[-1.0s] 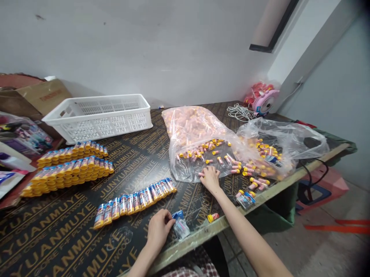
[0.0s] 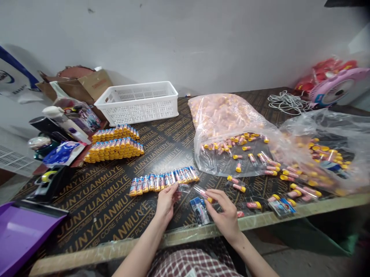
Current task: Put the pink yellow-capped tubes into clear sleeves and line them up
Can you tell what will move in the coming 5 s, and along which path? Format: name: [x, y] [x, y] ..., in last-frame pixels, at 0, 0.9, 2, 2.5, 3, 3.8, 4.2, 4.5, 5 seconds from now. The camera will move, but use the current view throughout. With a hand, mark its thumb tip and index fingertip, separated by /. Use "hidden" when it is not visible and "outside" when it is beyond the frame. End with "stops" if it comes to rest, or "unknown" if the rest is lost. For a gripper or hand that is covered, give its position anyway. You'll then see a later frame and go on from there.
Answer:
pink tube with yellow cap: [203, 194] [197, 205] [197, 205] [190, 169] hidden hidden hidden hidden hidden
clear sleeve with blue print: [183, 189] [196, 201] [196, 202] [189, 167] hidden hidden hidden hidden hidden
pink tube with yellow cap: [233, 180] [233, 180] [233, 180] [233, 180] [228, 184] [221, 191] [216, 193] [213, 194] [210, 193]
clear sleeve with blue print: hidden hidden hidden hidden [201, 211] [201, 211] [200, 210] [199, 209] [188, 187]
left hand: [180, 184]/[179, 186] [197, 198]/[199, 202] [197, 199]/[196, 205] [194, 168]/[188, 162] [196, 203]/[192, 203] [194, 206]/[190, 205] [194, 203]/[193, 205] [191, 205]/[193, 205] [187, 188]/[185, 190]
right hand: [209, 200]/[205, 194] [204, 212]/[199, 185] [202, 214]/[202, 183] [200, 174]/[199, 165] [222, 178]/[222, 168] [222, 191]/[218, 188] [218, 195]/[214, 192] [216, 196]/[213, 193] [216, 201]/[211, 192]

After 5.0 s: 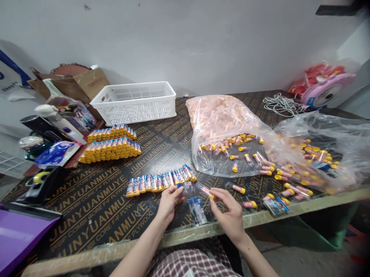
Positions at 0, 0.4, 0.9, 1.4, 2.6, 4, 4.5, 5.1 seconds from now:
pink tube with yellow cap: [208, 192] [205, 194] [192, 207] [181, 213] [191, 203] [182, 175] hidden hidden
clear sleeve with blue print: [186, 187] [186, 189] [189, 193] [174, 230] [189, 198] [181, 172] hidden hidden
pink tube with yellow cap: [239, 189] [239, 189] [239, 189] [239, 189] [239, 189] [239, 189] [234, 188] [227, 186]
left hand: [184, 188]/[183, 190] [181, 186]/[181, 191] [189, 190]/[186, 184] [174, 202]/[172, 204] [192, 197]/[194, 199] [188, 177]/[184, 177] [194, 192]/[189, 191] [192, 198]/[188, 200]
right hand: [213, 200]/[209, 192] [211, 202]/[205, 192] [202, 207]/[195, 200] [198, 215]/[189, 203] [198, 210]/[194, 184] [214, 187]/[217, 170] [231, 187]/[229, 180] [224, 188]/[220, 181]

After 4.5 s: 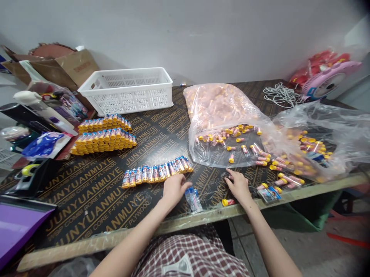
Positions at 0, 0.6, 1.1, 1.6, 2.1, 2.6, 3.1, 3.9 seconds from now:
pink tube with yellow cap: [230, 178] [223, 176] [203, 199] [196, 198] [193, 196] [194, 199] [175, 171] hidden
clear sleeve with blue print: [193, 199] [193, 196] [189, 188] [189, 189] [190, 190] [193, 194] [172, 167] hidden
pink tube with yellow cap: [244, 194] [244, 194] [244, 194] [244, 194] [244, 194] [244, 194] [244, 194] [217, 184]
left hand: [191, 182]/[185, 182] [188, 189]/[185, 190] [183, 179]/[183, 184] [191, 186]/[187, 185] [192, 186]/[193, 189] [195, 191]/[195, 193] [184, 168]/[177, 164] [187, 193]/[185, 194]
right hand: [227, 177]/[226, 170] [221, 178]/[217, 171] [199, 197]/[200, 184] [195, 199]/[194, 184] [199, 200]/[198, 179] [198, 206]/[195, 179] [217, 189]/[212, 171] [218, 186]/[213, 182]

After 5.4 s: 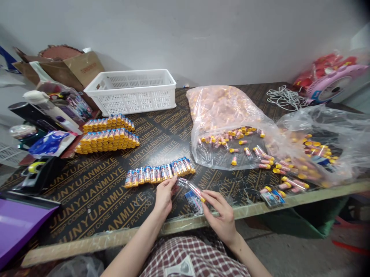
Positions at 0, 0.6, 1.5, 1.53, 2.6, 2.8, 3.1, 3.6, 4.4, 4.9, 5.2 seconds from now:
pink tube with yellow cap: [197, 192] [197, 204] [195, 202] [192, 196] hidden hidden hidden hidden hidden hidden hidden
clear sleeve with blue print: [185, 182] [195, 198] [194, 198] [191, 192] hidden hidden hidden hidden hidden hidden hidden
pink tube with yellow cap: hidden hidden hidden hidden [213, 193] [217, 187] [216, 188] [206, 193] [198, 199] [200, 203] [200, 205]
clear sleeve with blue print: hidden hidden hidden hidden [196, 202] [196, 202] [191, 191] [186, 186] [194, 186] [198, 194] [198, 198]
left hand: [178, 177]/[178, 181] [198, 196]/[197, 193] [197, 193]/[193, 192] [195, 190]/[191, 189] [189, 196]/[188, 197] [189, 195]/[187, 197] [191, 193]/[187, 186] [182, 180]/[181, 185] [197, 192]/[196, 190] [203, 198]/[202, 201] [201, 195]/[203, 196]
right hand: [206, 204]/[201, 193] [203, 210]/[199, 184] [200, 210]/[202, 180] [200, 210]/[203, 179] [213, 193]/[211, 190] [217, 187]/[213, 176] [218, 193]/[215, 187] [214, 204]/[211, 196] [206, 207]/[203, 189] [205, 208]/[204, 179] [206, 214]/[199, 182]

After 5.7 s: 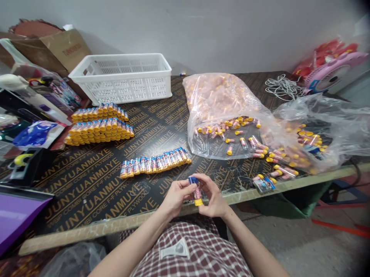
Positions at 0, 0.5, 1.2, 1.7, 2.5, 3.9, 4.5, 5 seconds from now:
pink tube with yellow cap: [197, 195] [196, 192] [195, 190] [159, 160] hidden hidden hidden hidden
clear sleeve with blue print: [195, 189] [195, 188] [193, 187] [159, 158] hidden hidden hidden hidden
pink tube with yellow cap: [230, 150] [230, 150] [230, 150] [230, 150] [209, 173] [191, 188] [195, 194] [195, 194]
clear sleeve with blue print: hidden hidden hidden [191, 190] [191, 190] [183, 179] [193, 190] [193, 190]
left hand: [198, 185]/[200, 188] [198, 185]/[200, 186] [197, 182]/[198, 185] [166, 156]/[157, 150] [184, 185]/[185, 186] [184, 174]/[184, 171] [197, 187]/[197, 188] [196, 186]/[194, 189]
right hand: [200, 204]/[194, 176] [199, 201]/[196, 172] [196, 198]/[198, 169] [214, 158]/[217, 149] [209, 175]/[207, 171] [199, 193]/[192, 184] [199, 203]/[195, 175] [197, 202]/[196, 173]

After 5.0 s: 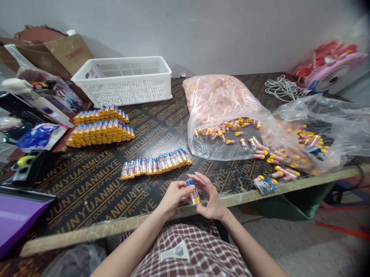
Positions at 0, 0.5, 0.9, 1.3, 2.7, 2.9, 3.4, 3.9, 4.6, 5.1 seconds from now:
pink tube with yellow cap: [194, 195] [155, 163] hidden hidden hidden hidden hidden hidden hidden hidden
clear sleeve with blue print: [193, 191] [153, 159] hidden hidden hidden hidden hidden hidden hidden hidden
pink tube with yellow cap: hidden hidden hidden [242, 144] [207, 177] [208, 184] [200, 191] [188, 189] [191, 192] [181, 185]
clear sleeve with blue print: hidden [191, 192] [191, 192] [191, 192] [187, 182] [187, 181] [185, 182] [185, 182] [190, 189] [180, 181]
left hand: [196, 187]/[194, 190] [161, 157]/[151, 154] [179, 178]/[174, 181] [186, 187]/[184, 185] [188, 184]/[182, 179] [183, 177]/[182, 179] [181, 174]/[182, 181] [186, 177]/[185, 180] [192, 186]/[192, 187] [181, 178]/[178, 178]
right hand: [197, 203]/[196, 173] [216, 171]/[218, 155] [249, 140]/[257, 135] [245, 143]/[248, 141] [206, 183]/[206, 172] [205, 186]/[205, 176] [197, 191]/[195, 186] [192, 198]/[190, 184] [194, 199]/[192, 174] [192, 197]/[198, 168]

